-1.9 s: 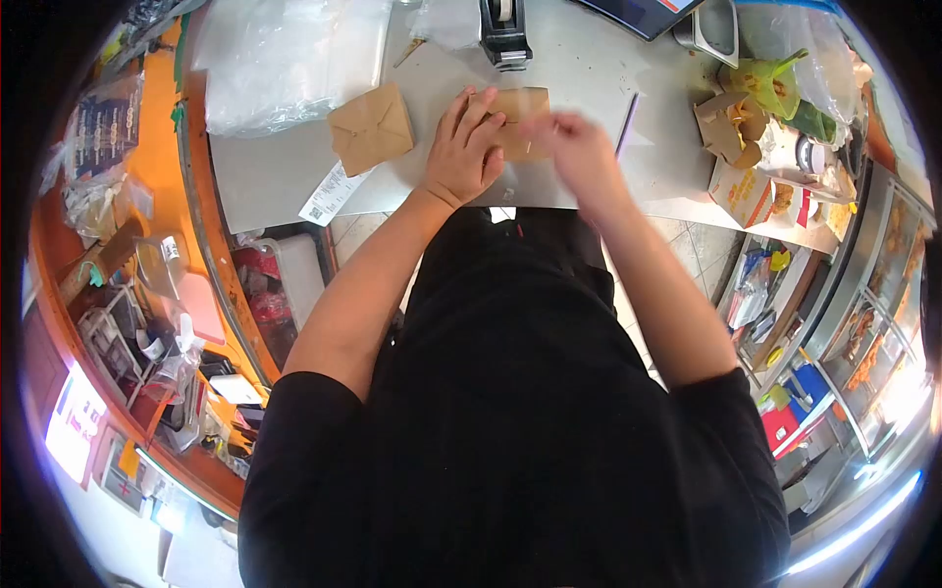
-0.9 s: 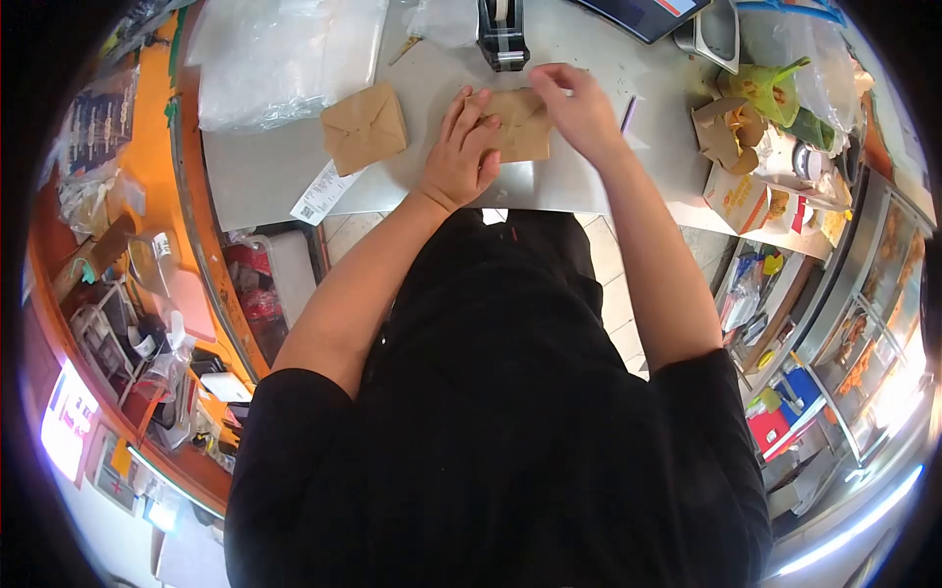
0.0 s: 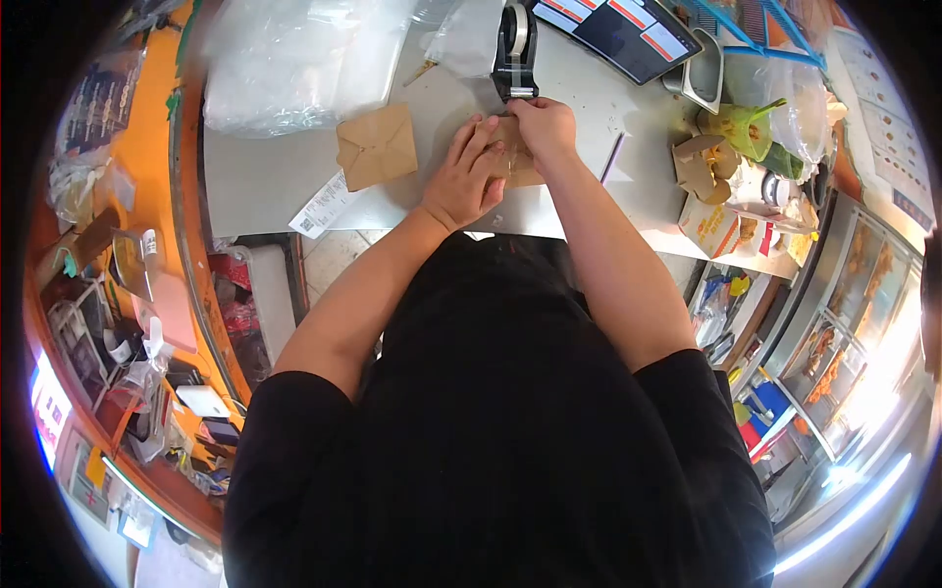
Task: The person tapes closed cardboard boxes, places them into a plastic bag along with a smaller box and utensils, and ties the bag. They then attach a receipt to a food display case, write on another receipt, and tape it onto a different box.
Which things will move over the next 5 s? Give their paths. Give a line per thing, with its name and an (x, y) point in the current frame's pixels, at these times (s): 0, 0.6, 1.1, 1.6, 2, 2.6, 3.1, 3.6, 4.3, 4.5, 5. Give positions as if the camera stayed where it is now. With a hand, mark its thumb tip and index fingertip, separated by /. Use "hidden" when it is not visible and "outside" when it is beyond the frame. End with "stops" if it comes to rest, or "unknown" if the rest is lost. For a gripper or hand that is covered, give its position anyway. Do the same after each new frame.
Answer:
brown cardboard takeaway box: (511, 151) (514, 147) (514, 148) (516, 179) (485, 137) (474, 134) (474, 134) (421, 120) stops
brown cardboard takeaway box with food: (706, 168) (706, 168) (706, 168) (706, 168) (706, 168) (690, 163) (603, 208) (546, 192) (539, 156) stops
thin purple pen: (611, 159) (611, 159) (611, 159) (611, 159) (611, 159) (611, 159) (611, 159) (566, 176) (510, 200) (574, 201) (615, 150)
left hand: (502, 174)/(500, 142) (504, 173)/(502, 140) (503, 172)/(501, 142) (519, 212)/(512, 174) (504, 179)/(493, 140) (684, 186)/(652, 163) (562, 186)/(537, 144) (458, 149)/(460, 108) (524, 245)/(524, 237) (572, 251)/(576, 243) (512, 203)/(485, 202)
right hand: (509, 101)/(514, 110) (509, 95)/(507, 103) (499, 101)/(501, 106) (543, 118)/(558, 121) (760, 257)/(766, 254) (707, 162)/(701, 141) (619, 209)/(627, 212) (553, 214)/(539, 213) (595, 194)/(596, 182) (628, 206)/(625, 195) (602, 139)/(602, 119)

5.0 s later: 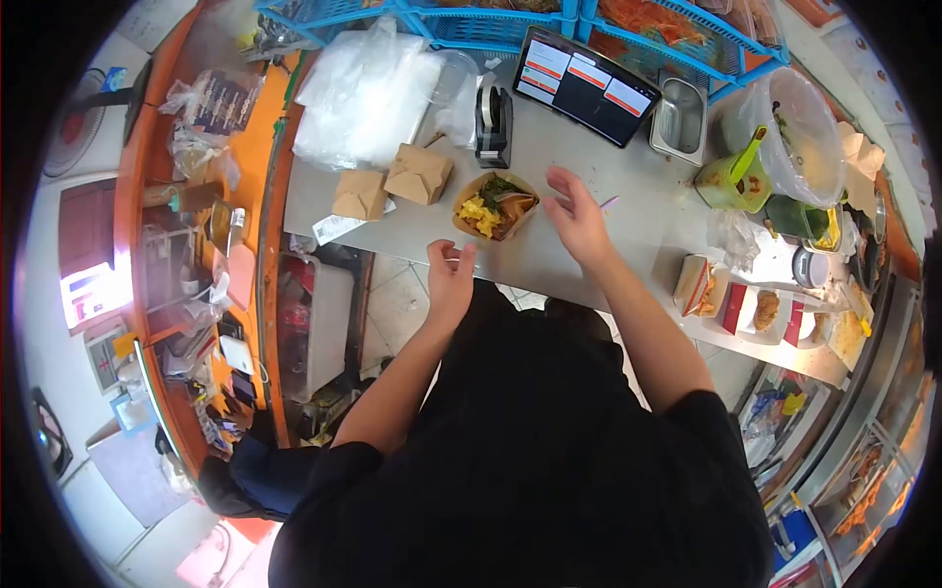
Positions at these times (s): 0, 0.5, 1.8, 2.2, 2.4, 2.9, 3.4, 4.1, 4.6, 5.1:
left hand: (472, 244)/(455, 243) (455, 223)/(460, 207) (467, 220)/(474, 205) (468, 218)/(473, 202) (467, 216)/(472, 202) (473, 212)/(477, 199) (473, 214)/(479, 200) stops
right hand: (547, 190)/(551, 173) (497, 246)/(507, 224) (503, 162)/(521, 149) (489, 136)/(496, 147) (482, 203)/(494, 213) (490, 249)/(495, 254) (501, 234)/(510, 243) (497, 161)/(499, 169) (502, 164)/(507, 173) (520, 161)/(533, 158)

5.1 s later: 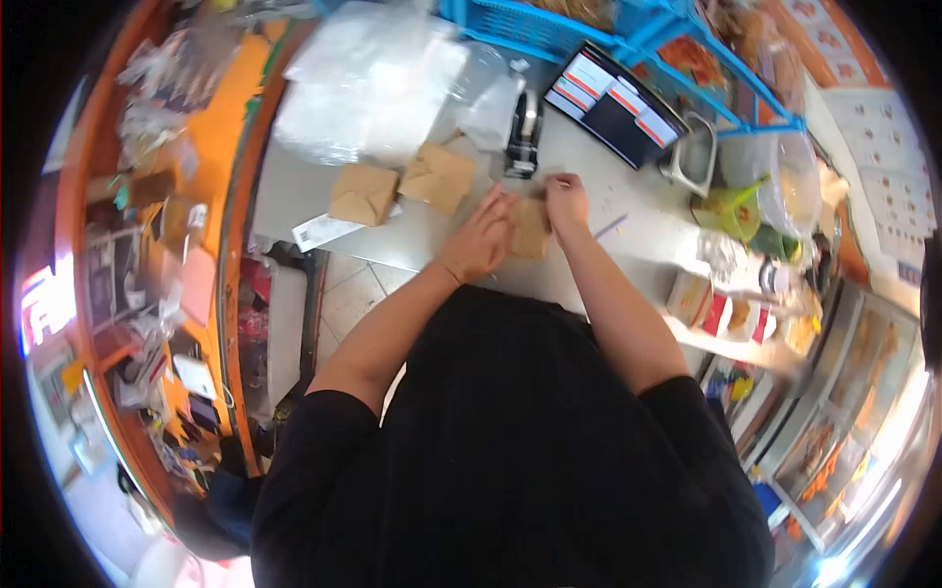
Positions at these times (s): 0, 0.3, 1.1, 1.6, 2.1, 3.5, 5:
white snack box with orange print: (689, 298) (689, 298) (666, 293) (633, 278) (618, 283) (688, 278) (655, 256)
left hand: (501, 233)/(510, 217) (504, 234)/(505, 222) (568, 271)/(577, 266) (662, 257)/(643, 225) (606, 284)/(629, 261) (698, 315)/(689, 265) (351, 66)/(349, 66)
right hand: (545, 173)/(553, 171) (546, 196)/(545, 185) (683, 281)/(697, 283) (661, 268)/(667, 265) (647, 295)/(654, 270) (740, 320)/(749, 308) (503, 198)/(511, 204)

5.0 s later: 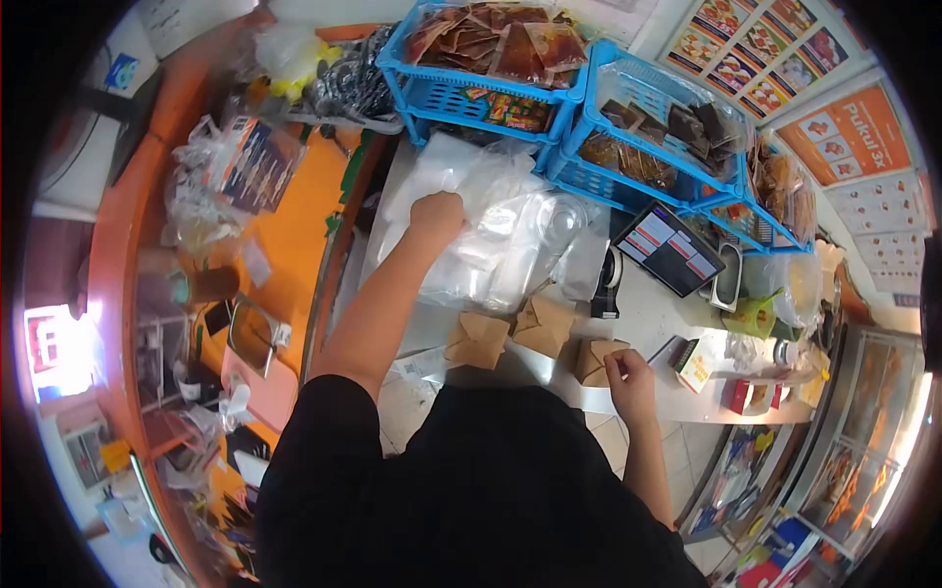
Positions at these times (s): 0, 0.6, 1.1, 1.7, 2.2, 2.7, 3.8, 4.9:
clear plastic bag: (459, 223) (494, 245) (640, 417) (639, 471) (631, 438) (610, 418) (427, 359) (389, 375)
left hand: (455, 210)/(449, 207) (495, 208)/(483, 220) (625, 495)/(625, 471) (608, 438)/(610, 424) (619, 430)/(620, 416) (604, 418)/(606, 411) (355, 322)/(363, 320) (313, 369)/(309, 363)
right hand: (608, 356)/(612, 358) (596, 308)/(562, 309) (642, 369)/(611, 361) (649, 488)/(643, 475) (639, 471)/(635, 458) (601, 433)/(601, 424) (496, 338)/(514, 318) (488, 385)/(482, 337)

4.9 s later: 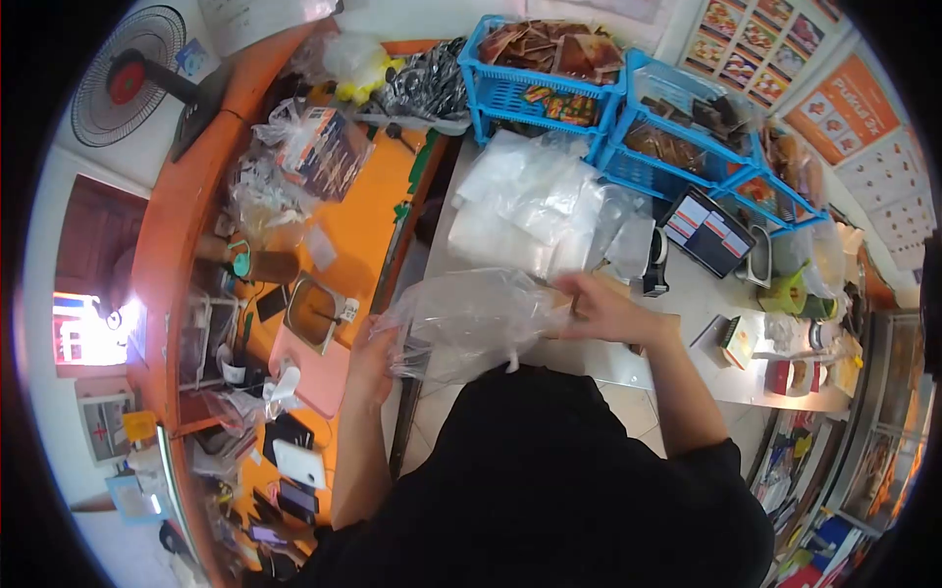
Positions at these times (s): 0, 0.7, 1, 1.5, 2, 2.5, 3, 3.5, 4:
small brown cardboard takeaway box: hidden (547, 319) (590, 296) (443, 287) (435, 278) stops
brown cardboard takeaway box: (600, 297) (600, 297) (600, 297) (600, 297) (600, 297) (592, 288) (470, 286) stops
clear plastic bag: (471, 320) (474, 289) (474, 295) (459, 287) (454, 273) (459, 276) (442, 278) (451, 281) (472, 288)
left hand: (391, 320)/(386, 315) (415, 258)/(426, 269) (434, 261)/(441, 279) (426, 244)/(440, 261) (409, 241)/(408, 256) (425, 249)/(411, 257) (416, 238)/(427, 251) (411, 242)/(419, 254) (415, 267)/(398, 263)
right hand: (566, 326)/(559, 283) (543, 326)/(552, 275) (594, 341)/(601, 243) (444, 294)/(437, 255) (587, 282)/(594, 258) (597, 310)/(602, 252) (480, 314)/(467, 266) (504, 347)/(516, 311) (632, 332)/(678, 302)

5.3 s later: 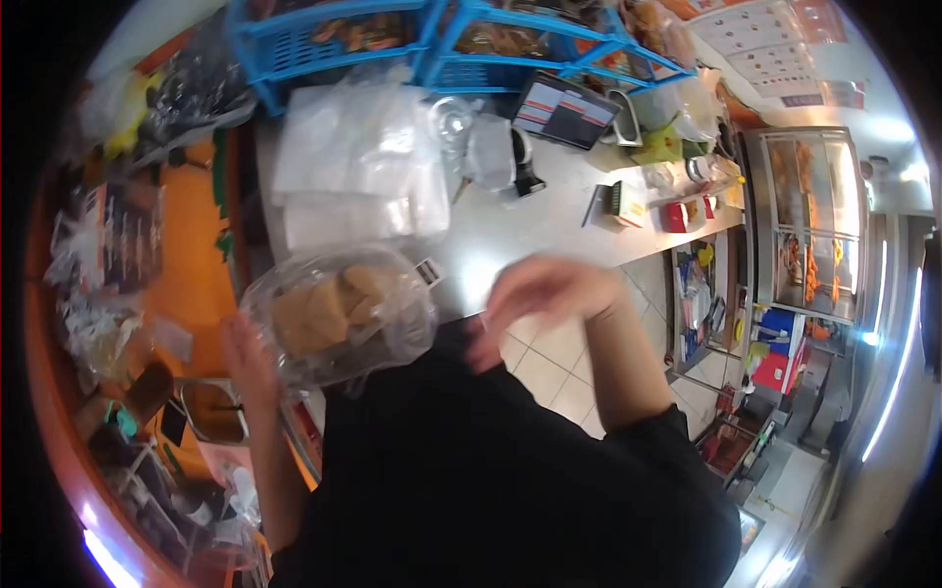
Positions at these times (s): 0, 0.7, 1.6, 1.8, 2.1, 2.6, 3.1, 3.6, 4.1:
white snack box with orange print: (627, 203) (603, 221) (368, 304) (384, 292) (372, 296) stops
clear plastic bag: (341, 316) (348, 321) (356, 312) (364, 303) (356, 302) (344, 309) stops
wrapped black plastic utensils: hidden hidden hidden hidden hidden hidden hidden (186, 88) (211, 84)
left hand: (248, 323)/(251, 322) (251, 316)/(241, 325) (269, 303)/(279, 300) (271, 297)/(280, 295) (275, 308)/(283, 308) (198, 151)/(196, 136) (229, 108)/(226, 95) (195, 86)/(184, 83) (222, 80)/(218, 76)
right hand: (549, 316)/(479, 317) (604, 222)/(618, 214) (357, 303)/(399, 258) (370, 295)/(419, 270) (370, 294)/(411, 281) (379, 382)/(375, 363) (562, 274)/(539, 285) (523, 264)/(507, 276) (548, 292)/(538, 296)

